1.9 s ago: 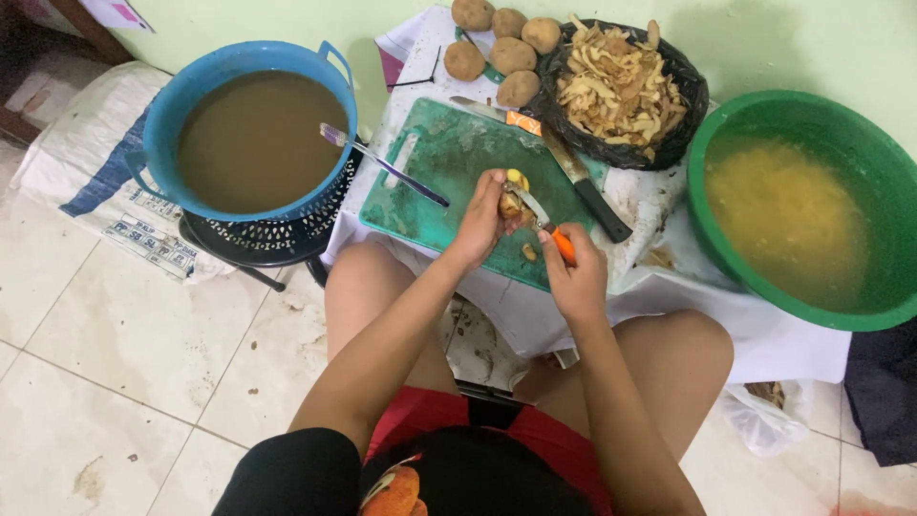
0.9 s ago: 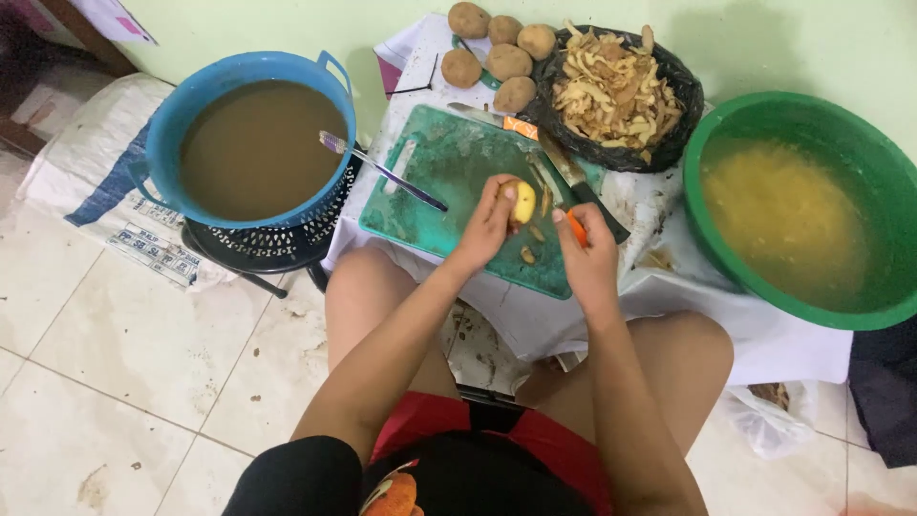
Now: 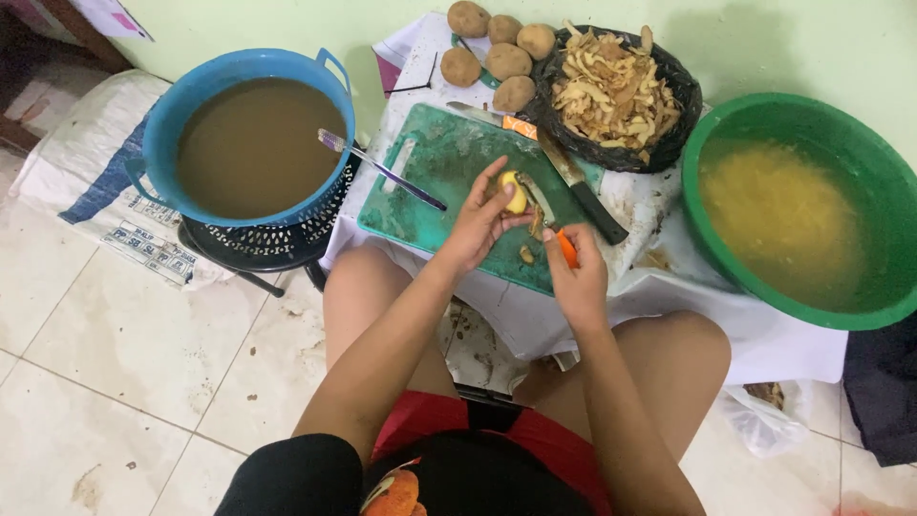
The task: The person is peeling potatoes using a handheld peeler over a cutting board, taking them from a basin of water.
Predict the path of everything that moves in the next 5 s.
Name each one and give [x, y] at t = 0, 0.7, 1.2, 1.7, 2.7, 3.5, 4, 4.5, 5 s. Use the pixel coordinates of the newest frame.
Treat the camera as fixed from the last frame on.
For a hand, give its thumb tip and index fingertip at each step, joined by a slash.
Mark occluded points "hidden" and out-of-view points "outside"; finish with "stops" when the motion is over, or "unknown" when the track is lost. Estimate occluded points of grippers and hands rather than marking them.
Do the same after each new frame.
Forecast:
partly peeled potato: [512, 192] [501, 189] [505, 194] [504, 194] [503, 191] [510, 198] [523, 214] [503, 193] [504, 195]
orange-handled peeler: [550, 221] [532, 231] [534, 226] [534, 221] [536, 227] [538, 224] [563, 208] [548, 225] [537, 227]
left hand: [513, 185]/[508, 159] [483, 170]/[516, 188] [496, 174]/[518, 189] [496, 169]/[513, 182] [487, 176]/[509, 175] [495, 188]/[515, 179] [519, 199]/[534, 188] [489, 179]/[505, 167] [486, 179]/[504, 181]
right hand: [550, 232]/[555, 245] [529, 240]/[540, 249] [533, 235]/[543, 247] [532, 230]/[537, 242] [533, 237]/[541, 244] [534, 232]/[540, 243] [558, 213]/[559, 228] [543, 230]/[549, 242] [537, 234]/[543, 245]

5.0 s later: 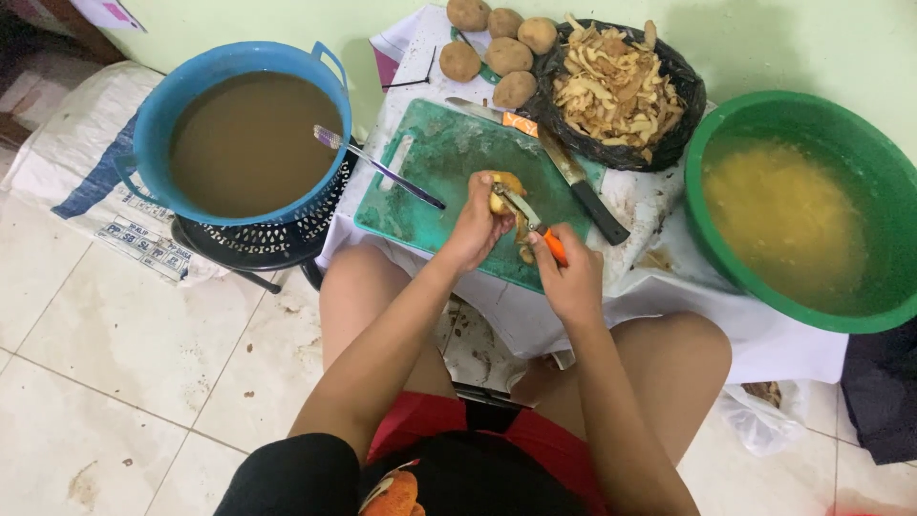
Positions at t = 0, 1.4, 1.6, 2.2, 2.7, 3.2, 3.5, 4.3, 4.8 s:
partly peeled potato: [504, 193] [505, 192] [504, 194] [507, 197] [520, 209] [499, 189] [500, 188] [506, 198] [507, 193]
orange-handled peeler: [537, 226] [539, 226] [535, 230] [533, 224] [564, 195] [538, 225] [532, 227] [558, 204] [538, 231]
left hand: [486, 177]/[504, 179] [485, 176]/[508, 171] [483, 176]/[505, 176] [484, 181]/[510, 177] [505, 192]/[529, 186] [485, 175]/[495, 166] [484, 175]/[496, 174] [496, 188]/[499, 179] [493, 182]/[499, 177]
right hand: [538, 234]/[543, 245] [537, 230]/[545, 245] [533, 235]/[544, 247] [531, 229]/[536, 247] [560, 199]/[559, 217] [536, 233]/[542, 249] [530, 233]/[542, 246] [554, 211]/[555, 225] [538, 239]/[544, 255]

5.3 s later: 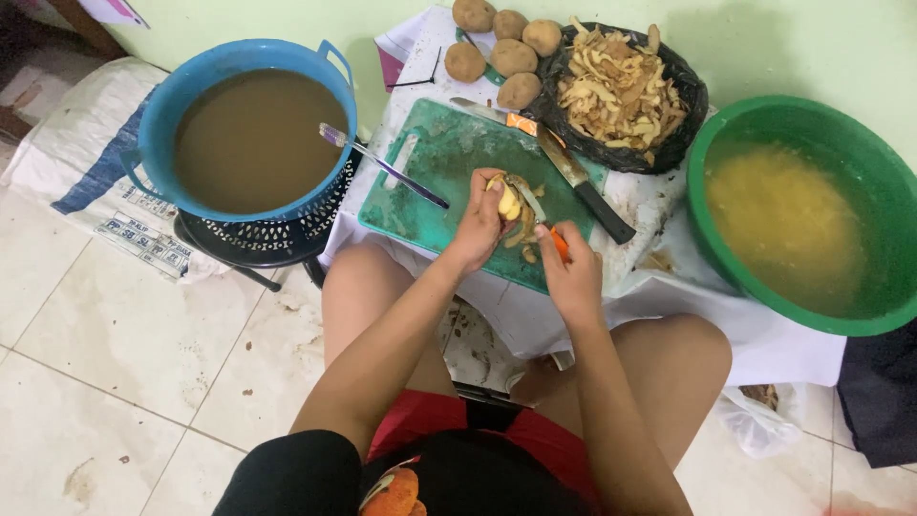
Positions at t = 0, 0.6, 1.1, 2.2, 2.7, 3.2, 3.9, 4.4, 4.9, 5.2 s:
partly peeled potato: [507, 198] [522, 205] [514, 192] [517, 197] [524, 209] [521, 199] [525, 212] stops
orange-handled peeler: [545, 222] [571, 209] [548, 233] [554, 231] [575, 205] [564, 237] [557, 221] [568, 212] [561, 231] [559, 226]
left hand: [497, 180]/[507, 177] [510, 189]/[524, 181] [494, 181]/[506, 177] [499, 187]/[511, 175] [510, 196]/[530, 183] [512, 189]/[520, 178] [508, 190]/[526, 191] [517, 192]/[535, 200] [506, 184]/[531, 193] [507, 195]/[533, 188]
right hand: [545, 228]/[546, 247] [568, 214]/[568, 230] [541, 241]/[555, 247] [548, 239]/[559, 249] [569, 209]/[570, 225] [564, 243]/[570, 255] [555, 228]/[556, 239] [564, 217]/[565, 231] [555, 240]/[569, 250] [554, 235]/[560, 247]

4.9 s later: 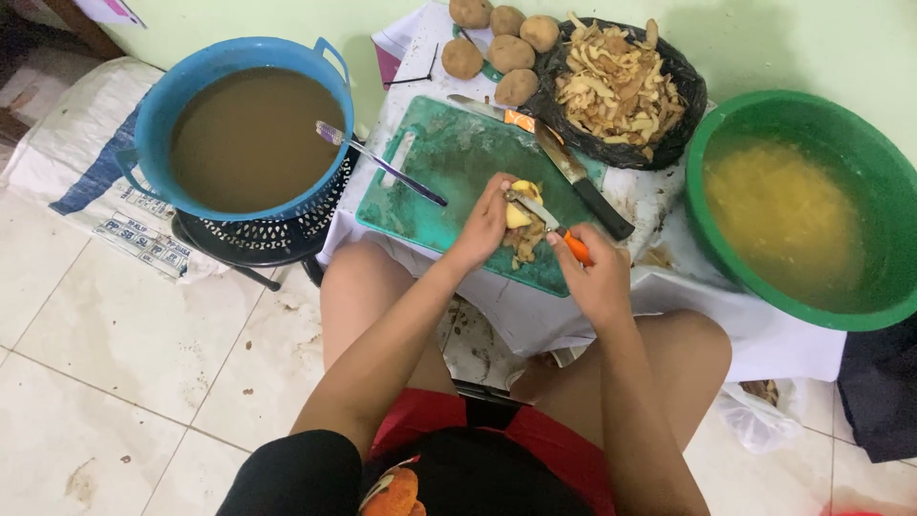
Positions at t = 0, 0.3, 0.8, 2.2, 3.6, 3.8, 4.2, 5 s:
partly peeled potato: [521, 204] [523, 209] [534, 220] [517, 200] [528, 214] [521, 202] [527, 217] [508, 192]
orange-handled peeler: [557, 228] [556, 223] [563, 210] [548, 224] [588, 215] [589, 219] [558, 192] [542, 204]
left hand: [502, 181]/[528, 190] [504, 192]/[529, 185] [523, 199]/[541, 201] [500, 179]/[528, 175] [526, 208]/[531, 194] [522, 200]/[519, 185] [540, 217]/[531, 198] [504, 178]/[508, 172]
right hand: [552, 237]/[566, 247] [551, 232]/[557, 244] [558, 219]/[560, 233] [545, 232]/[551, 251] [584, 219]/[589, 238] [585, 227]/[585, 248] [543, 203]/[549, 209] [535, 217]/[539, 216]

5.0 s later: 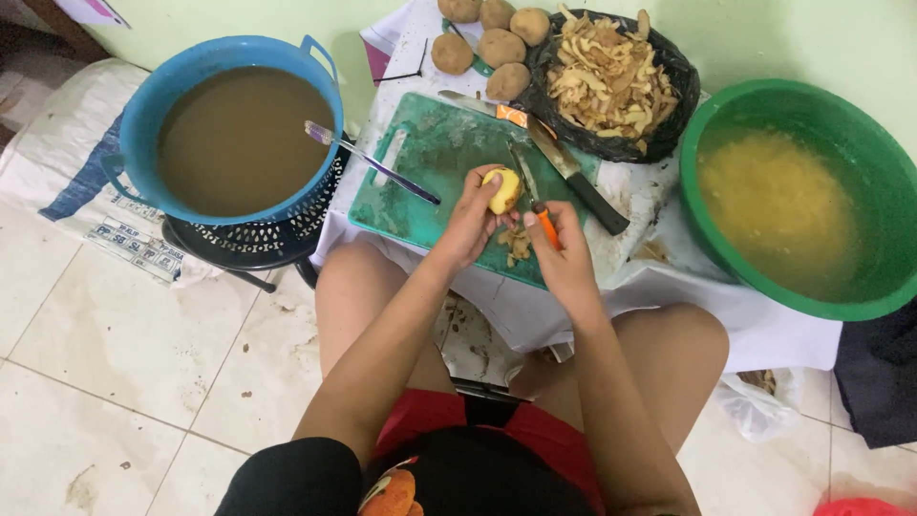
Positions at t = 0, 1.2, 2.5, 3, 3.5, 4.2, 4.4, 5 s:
orange-handled peeler: [536, 202] [515, 219] [531, 230] [535, 215] [538, 208] [551, 212] [554, 213] [573, 190]
left hand: [497, 176]/[502, 169] [472, 167]/[504, 186] [484, 168]/[512, 168] [487, 176]/[510, 166] [503, 185]/[510, 165] [498, 183]/[510, 181] [502, 186]/[513, 192] [500, 180]/[520, 184]
right hand: [530, 215]/[533, 215] [512, 229]/[516, 221] [526, 239]/[535, 228] [532, 222]/[538, 214] [532, 214]/[541, 208] [545, 215]/[549, 209] [550, 218]/[555, 212] [564, 202]/[564, 195]

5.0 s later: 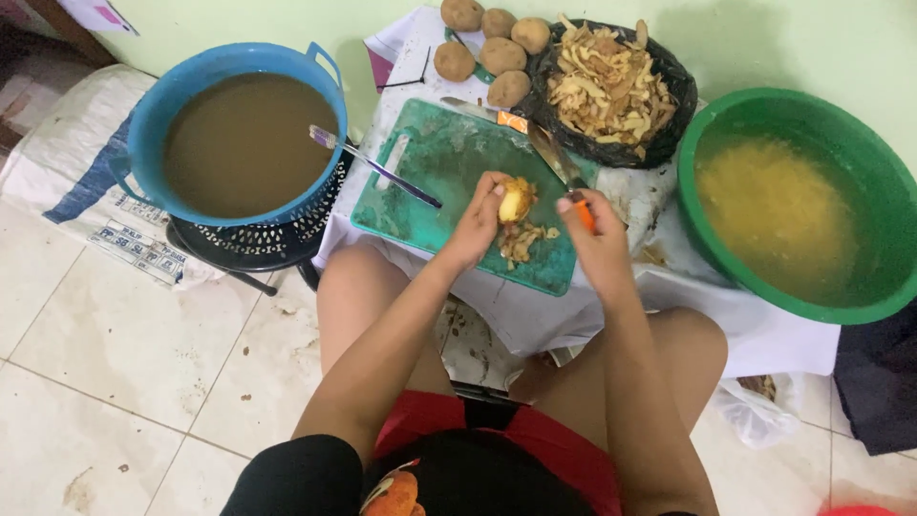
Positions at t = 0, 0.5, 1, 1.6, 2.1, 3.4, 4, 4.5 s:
partly peeled potato: [514, 201] [511, 196] [498, 186] [495, 186] [502, 200] [512, 199] [531, 222] [510, 192]
orange-handled peeler: [572, 193] [560, 207] [525, 225] [521, 224] [532, 206] [544, 224] [558, 202] [548, 207]
left hand: [500, 183]/[520, 187] [494, 181]/[513, 180] [477, 170]/[504, 175] [472, 173]/[492, 176] [492, 187]/[494, 171] [488, 185]/[510, 178] [520, 203]/[537, 197] [530, 213]/[516, 177]
right hand: [563, 205]/[563, 198] [544, 213]/[549, 208] [525, 235]/[535, 229] [519, 231]/[526, 227] [525, 210]/[532, 205] [538, 233]/[546, 221] [553, 205]/[558, 200] [553, 217]/[544, 219]

